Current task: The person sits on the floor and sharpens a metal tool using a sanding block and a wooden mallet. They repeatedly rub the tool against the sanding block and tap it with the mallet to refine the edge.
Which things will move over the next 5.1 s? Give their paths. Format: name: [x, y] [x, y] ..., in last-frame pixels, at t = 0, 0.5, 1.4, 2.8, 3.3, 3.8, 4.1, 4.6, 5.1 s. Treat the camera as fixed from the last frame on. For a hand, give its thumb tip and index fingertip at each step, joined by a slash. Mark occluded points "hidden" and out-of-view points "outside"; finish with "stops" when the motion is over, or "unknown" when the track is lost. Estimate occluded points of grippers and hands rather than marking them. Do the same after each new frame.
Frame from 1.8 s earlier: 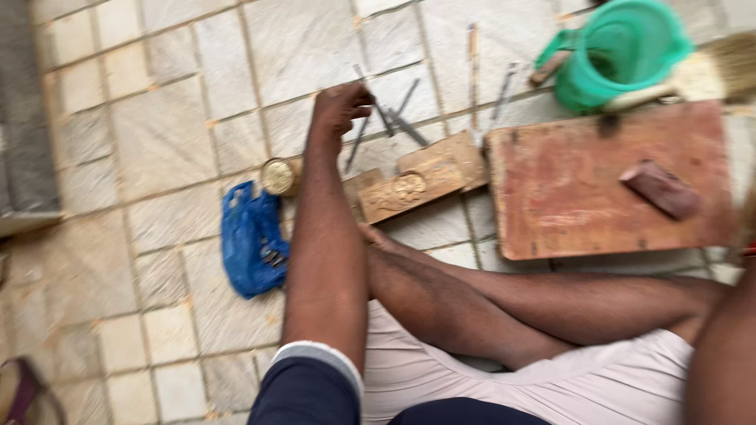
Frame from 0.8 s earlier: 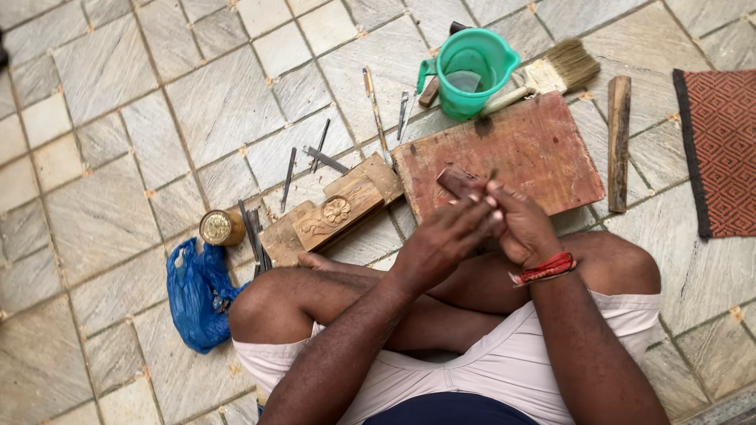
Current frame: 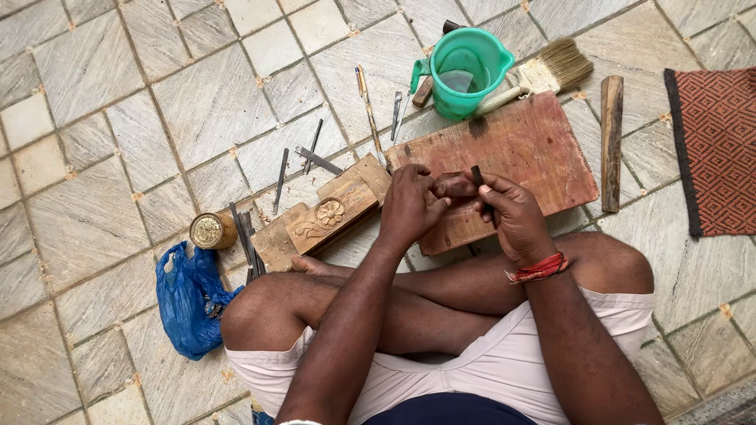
small flat dark metal chisel: [484, 194] [478, 194] [459, 204] hidden [479, 203] [480, 200] [482, 205] [478, 199] [477, 180]
reddish-brown folded sandpaper: [454, 187] [453, 215] [446, 188] [448, 192] [453, 186] [453, 188] [455, 187] [451, 190] [451, 196]
left hand: [445, 204]/[436, 194] [448, 200]/[433, 196] [448, 219]/[433, 179] stops
right hand: [479, 190]/[469, 174] [459, 206]/[456, 187] [459, 203]/[454, 181] [453, 193]/[451, 187] [455, 201]/[457, 199] [457, 200]/[459, 200] [458, 202]/[459, 199] [458, 200]/[458, 197] [456, 187]/[458, 189]

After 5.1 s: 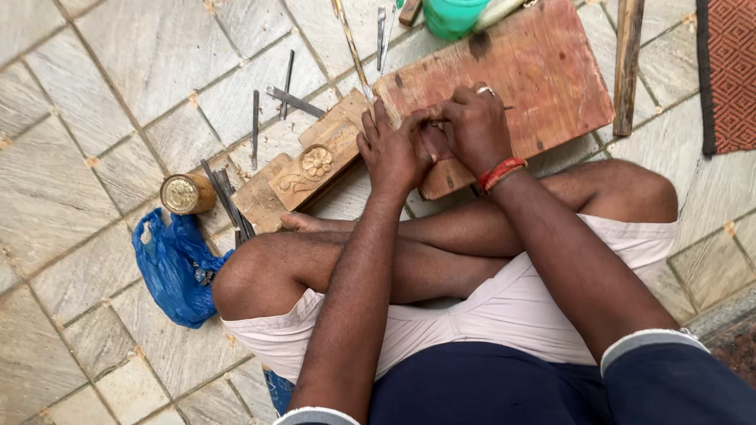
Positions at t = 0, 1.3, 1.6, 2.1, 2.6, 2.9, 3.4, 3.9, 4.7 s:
small flat dark metal chisel: [470, 114] [473, 129] [472, 105] [472, 111] [477, 135] [474, 122] [477, 137] [468, 102] [496, 64]
right hand: [446, 124]/[448, 126] [448, 128]/[449, 131] [445, 119]/[446, 118] [441, 113]/[446, 115] [450, 145]/[452, 142] [441, 124]/[445, 125] [449, 142]/[453, 141] [446, 109]/[447, 107] [500, 68]/[490, 58]

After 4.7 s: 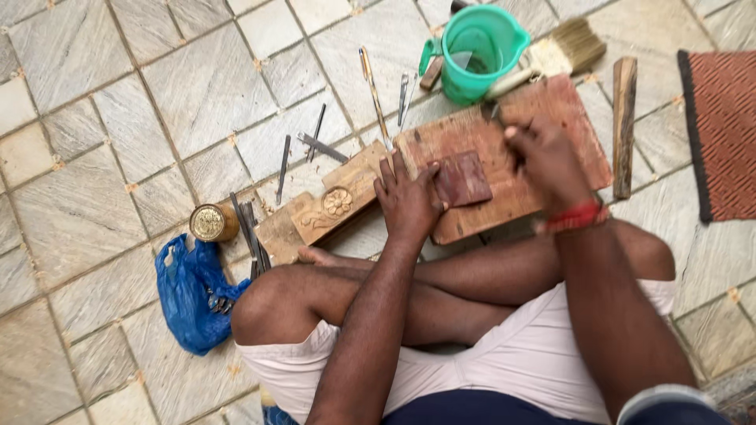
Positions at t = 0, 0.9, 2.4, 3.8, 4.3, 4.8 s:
small flat dark metal chisel: [506, 130] [509, 92] hidden [483, 183] [489, 187] [478, 164]
right hand: [509, 133]/[500, 124] [518, 93]/[506, 85] [459, 177]/[462, 171] [459, 184]/[467, 177] [459, 191]/[465, 186] [456, 173]/[459, 167]

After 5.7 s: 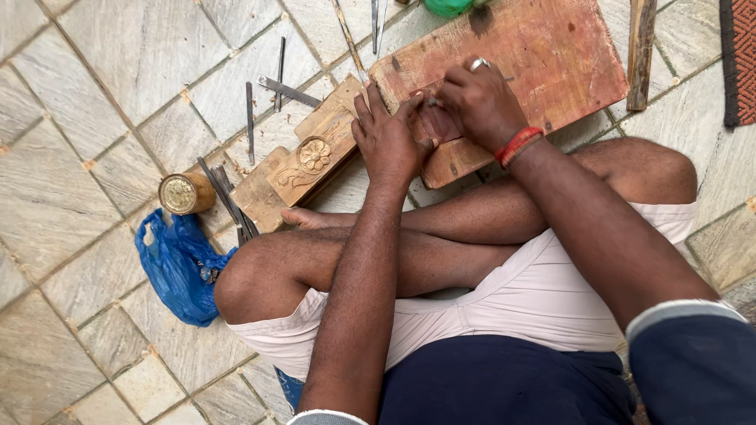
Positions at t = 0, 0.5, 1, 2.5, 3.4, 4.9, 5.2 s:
small flat dark metal chisel: [468, 92] [469, 93] [470, 93] [480, 125] [481, 122] [468, 88] [471, 109]
reddish-brown folded sandpaper: [438, 119] [440, 119] [437, 120] [441, 107] [442, 106] [438, 118] [449, 102]
left hand: [436, 145]/[419, 101] [433, 144]/[416, 100] [434, 145]/[416, 99] [434, 148]/[416, 99] [432, 147]/[413, 98] [431, 147]/[412, 98] [432, 138]/[414, 86]
right hand: [439, 105]/[445, 102] [440, 105]/[446, 107] [439, 105]/[443, 103] [452, 134]/[453, 129] [452, 129]/[454, 128] [436, 105]/[443, 101] [459, 72]/[451, 69]

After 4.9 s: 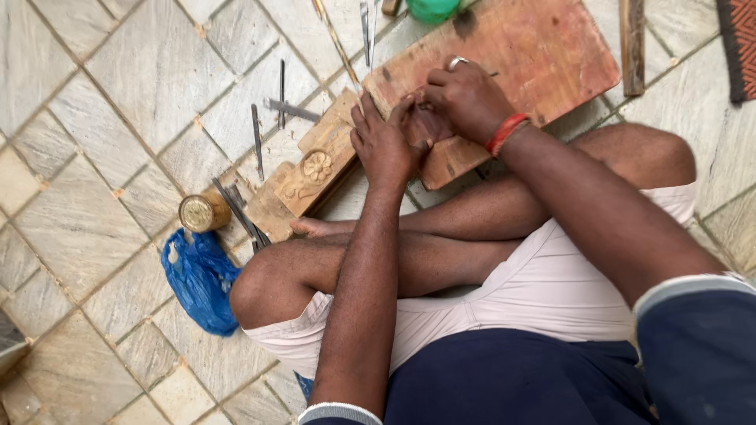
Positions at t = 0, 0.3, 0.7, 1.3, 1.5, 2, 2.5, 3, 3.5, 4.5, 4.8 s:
small flat dark metal chisel: [458, 90] [460, 109] [462, 140] [464, 148] [464, 150] [456, 149] [373, 116] [406, 128] [392, 130] [393, 126] [375, 122]
reddish-brown folded sandpaper: [431, 120] [439, 104] [432, 105] [432, 105] [432, 105] [432, 105] [432, 105] [438, 102] [416, 108] [416, 113] [417, 125]
left hand: [429, 149]/[407, 104] [429, 141]/[407, 93] [429, 135]/[422, 108] [454, 143]/[445, 133] [455, 142]/[447, 133] [445, 143]/[455, 139] [381, 111]/[395, 115] [427, 125]/[421, 115] [422, 122]/[414, 110] [410, 122]/[412, 111] [403, 123]/[389, 100]
right hand: [430, 109]/[436, 105] [443, 75]/[437, 73] [465, 114]/[455, 120] [460, 127]/[448, 126] [461, 127]/[446, 124] [467, 125]/[458, 130] [468, 103]/[481, 96] [437, 121]/[460, 97] [424, 140]/[430, 122] [438, 121]/[440, 91] [432, 128]/[434, 102]

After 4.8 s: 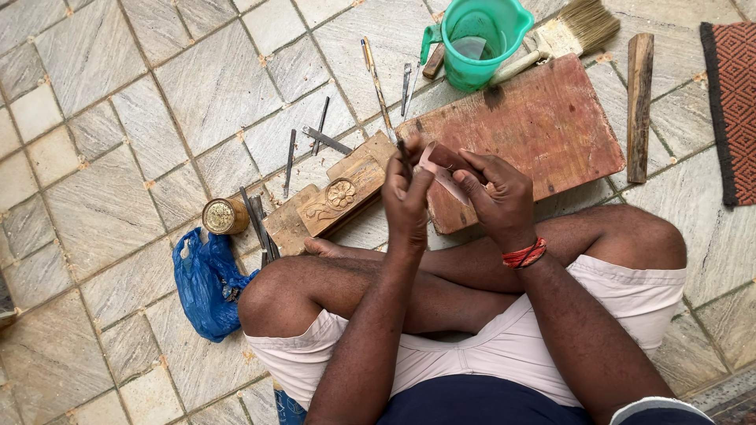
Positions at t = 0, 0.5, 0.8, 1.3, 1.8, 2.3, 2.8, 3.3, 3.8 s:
small flat dark metal chisel: [405, 162] [415, 167] [419, 169] [421, 169] [416, 168] [410, 164] [414, 164] [437, 179] [431, 186]
reddish-brown folded sandpaper: [448, 169] [462, 187] [467, 191] [472, 183] [472, 184] [469, 170] [481, 160] [481, 163] [469, 175]
left hand: [431, 166]/[421, 145] [443, 177]/[436, 158] [447, 183]/[445, 158] [441, 174]/[440, 159] [441, 177]/[442, 166] [443, 176]/[428, 158] [453, 177]/[446, 163] [453, 177]/[456, 175] [458, 192]/[457, 149]
right hand: [458, 174]/[462, 152] [465, 183]/[468, 161] [472, 188]/[474, 162] [483, 176]/[483, 161] [486, 184]/[486, 169] [489, 172]/[485, 152] [491, 170]/[509, 137] [483, 176]/[483, 146] [477, 186]/[467, 175]

